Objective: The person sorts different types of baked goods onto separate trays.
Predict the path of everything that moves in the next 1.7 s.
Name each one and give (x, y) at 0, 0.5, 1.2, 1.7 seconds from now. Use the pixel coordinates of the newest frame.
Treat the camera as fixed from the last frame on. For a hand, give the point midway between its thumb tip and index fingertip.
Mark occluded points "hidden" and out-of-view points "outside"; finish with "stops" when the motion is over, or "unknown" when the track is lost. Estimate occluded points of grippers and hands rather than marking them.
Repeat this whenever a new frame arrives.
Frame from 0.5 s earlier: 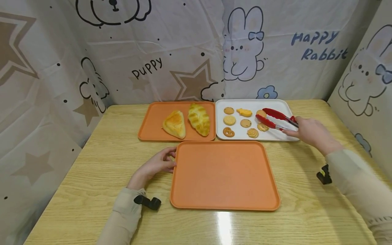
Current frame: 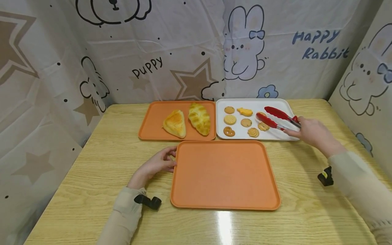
red-tipped metal tongs: (282, 121) (288, 131) (311, 163) (313, 173)
right hand: (288, 129) (297, 142) (321, 175) (324, 183)

